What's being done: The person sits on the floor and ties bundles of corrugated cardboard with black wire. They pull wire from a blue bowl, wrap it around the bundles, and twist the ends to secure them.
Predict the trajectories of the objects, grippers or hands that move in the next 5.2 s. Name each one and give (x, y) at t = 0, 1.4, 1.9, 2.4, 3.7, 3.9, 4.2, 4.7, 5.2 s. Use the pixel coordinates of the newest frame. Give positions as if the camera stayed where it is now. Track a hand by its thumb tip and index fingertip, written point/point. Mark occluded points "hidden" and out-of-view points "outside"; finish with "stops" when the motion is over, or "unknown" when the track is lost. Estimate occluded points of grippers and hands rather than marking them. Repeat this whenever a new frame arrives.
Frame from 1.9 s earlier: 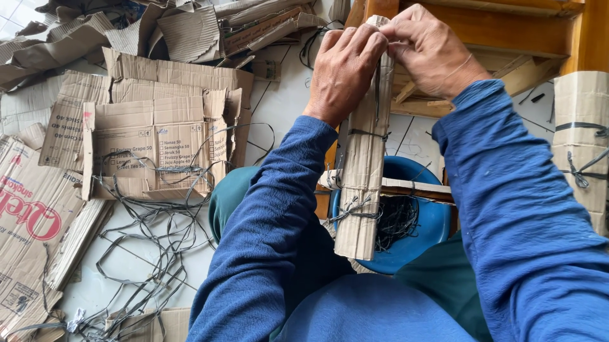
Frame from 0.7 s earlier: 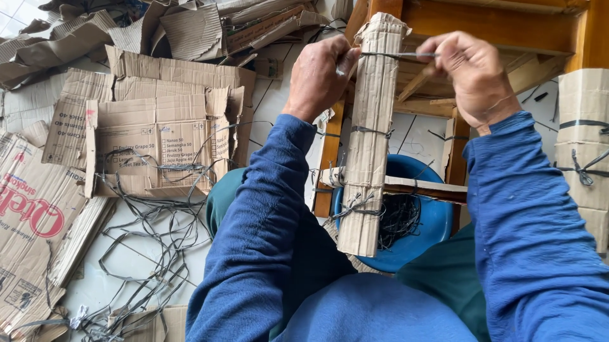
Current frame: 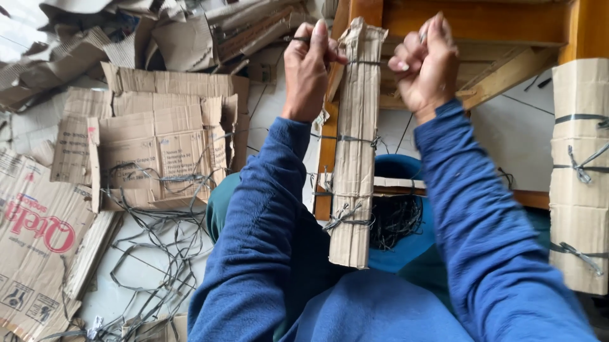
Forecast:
black plastic tie string: (364, 63) (376, 41) (377, 44) (376, 40) (370, 47) (367, 46) (366, 48) (364, 49) (361, 50)
left hand: (323, 21)/(327, 40) (378, 36)/(376, 49) (373, 30)/(374, 43) (374, 25)/(366, 35) (364, 32)/(365, 25) (358, 50)/(356, 6) (358, 54)/(359, 2) (349, 62)/(367, 4) (350, 54)/(358, 9)
right hand: (441, 10)/(430, 35) (391, 25)/(383, 21) (375, 45)/(386, 40) (377, 29)/(383, 40) (366, 46)/(371, 46) (369, 45)/(379, 43) (370, 46)/(370, 43) (373, 51)/(367, 45) (367, 50)/(363, 48)

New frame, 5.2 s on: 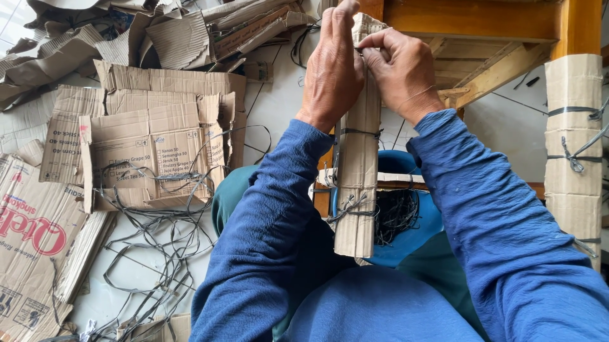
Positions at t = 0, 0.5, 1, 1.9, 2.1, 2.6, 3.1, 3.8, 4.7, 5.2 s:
black plastic tie string: (360, 49) (362, 52) (363, 49) (364, 59) (361, 55) (366, 65) (369, 45) stops
blue plastic bowl: (388, 209) (388, 209) (388, 209) (388, 209) (388, 209) (388, 209) (388, 209) (388, 209) (396, 193) (396, 196)
left hand: (348, 54)/(356, 9) (353, 47)/(349, 49) (362, 55)/(357, 54) (338, 61)/(340, 67) (343, 45)/(344, 53) (341, 54)/(338, 58) (366, 70)/(355, 75) (354, 47)/(350, 66) (355, 52)/(364, 59) (355, 54)/(365, 60)
right hand: (364, 50)/(360, 48) (364, 48)/(360, 53) (365, 46)/(361, 52) (398, 52)/(396, 72) (411, 24)/(402, 53) (416, 22)/(408, 49) (378, 129)/(375, 106) (362, 132)/(362, 109) (335, 210)/(334, 205) (342, 199)/(340, 190)

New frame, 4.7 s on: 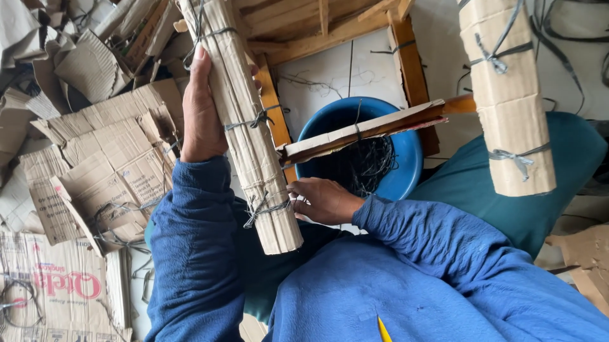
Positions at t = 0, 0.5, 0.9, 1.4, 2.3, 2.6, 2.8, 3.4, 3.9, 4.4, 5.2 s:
short black tie string: hidden hidden hidden hidden hidden hidden hidden hidden (343, 137) (346, 111) (346, 113)
blue plastic bowl: (358, 157) (357, 159) (354, 152) (349, 139) (350, 127) (345, 114) (336, 108) (314, 117) (322, 122) stops
left hand: (200, 53)/(232, 45) (200, 57)/(228, 50) (198, 48)/(238, 47) (193, 47)/(230, 48) (201, 77)/(243, 85) (204, 83)/(223, 88) (192, 70)/(202, 75) (161, 50)/(196, 54) (200, 124)/(198, 111) (266, 154)/(261, 153) (350, 122)/(339, 119)
right hand: (292, 203)/(292, 196) (296, 190)/(296, 176) (296, 208)/(292, 192) (286, 197)/(288, 191) (304, 193)/(302, 191) (307, 182)/(300, 173) (315, 173)/(311, 159) (328, 166)/(331, 163) (345, 132)/(344, 128) (353, 99)/(346, 103) (352, 102)/(342, 114)

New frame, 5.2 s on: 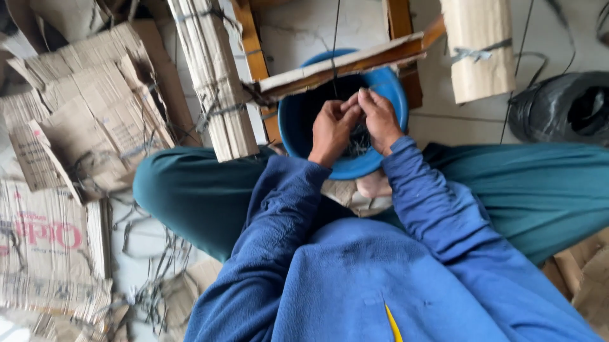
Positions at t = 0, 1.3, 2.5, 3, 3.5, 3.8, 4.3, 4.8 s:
short black tie string: (353, 103) (350, 86) (371, 78) hidden hidden hidden hidden hidden
black plastic tie string: hidden hidden hidden hidden hidden hidden (351, 106) (341, 118)
left hand: (357, 112)/(345, 109) (341, 60)/(343, 52) (365, 61)/(368, 64) (307, 59)/(307, 47) (302, 64)/(307, 53) (293, 68)/(296, 58) (300, 72)/(305, 67) (329, 97)/(335, 103)
right hand: (359, 91)/(349, 103) (358, 92)/(352, 102) (375, 89)/(368, 96) (356, 119)/(352, 115) (351, 112)/(348, 114) (316, 128)/(329, 131) (349, 110)/(349, 120) (352, 130)/(351, 140)

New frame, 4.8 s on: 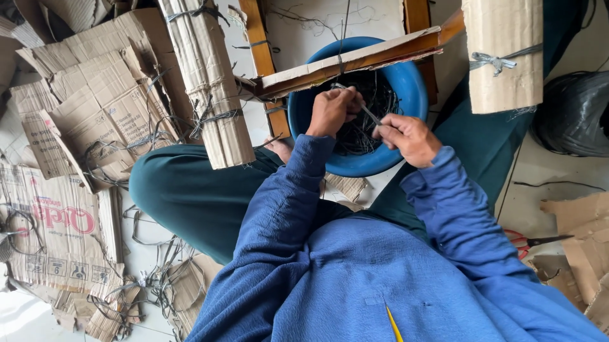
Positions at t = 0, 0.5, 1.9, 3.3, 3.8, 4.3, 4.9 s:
black plastic tie string: (367, 112) (391, 93) (387, 67) (413, 58) (413, 48) (406, 50) (393, 60)
left hand: (355, 88)/(360, 95) (342, 77)/(349, 85) (382, 51)/(377, 56) (410, 65)/(408, 74) (409, 53)/(404, 62) (396, 57)/(401, 32) (384, 66)/(390, 68)
right hand: (379, 127)/(378, 138) (437, 108)/(428, 112) (385, 80)/(382, 79) (425, 54)/(419, 60) (416, 65)/(417, 58) (397, 68)/(402, 59) (405, 67)/(398, 65)

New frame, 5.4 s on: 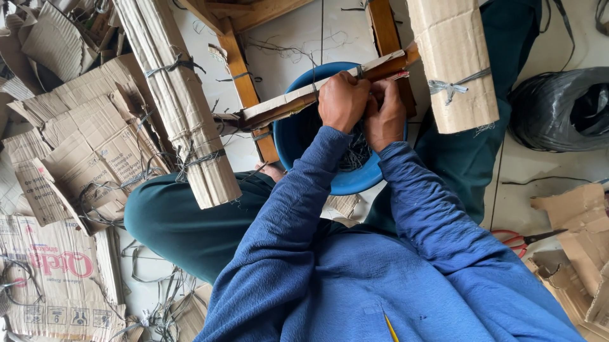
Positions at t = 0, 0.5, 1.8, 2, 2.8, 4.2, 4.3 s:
left hand: (362, 83)/(357, 86) (353, 83)/(353, 89) (353, 50)/(353, 67) (342, 38)/(349, 55) (366, 51)/(356, 67) (365, 80)/(372, 83) (369, 78)/(364, 85)
right hand: (371, 94)/(371, 82) (365, 90)/(353, 82) (378, 93)/(373, 85) (380, 101)/(374, 97) (386, 102)/(376, 106) (380, 71)/(377, 82) (378, 66)/(374, 69)

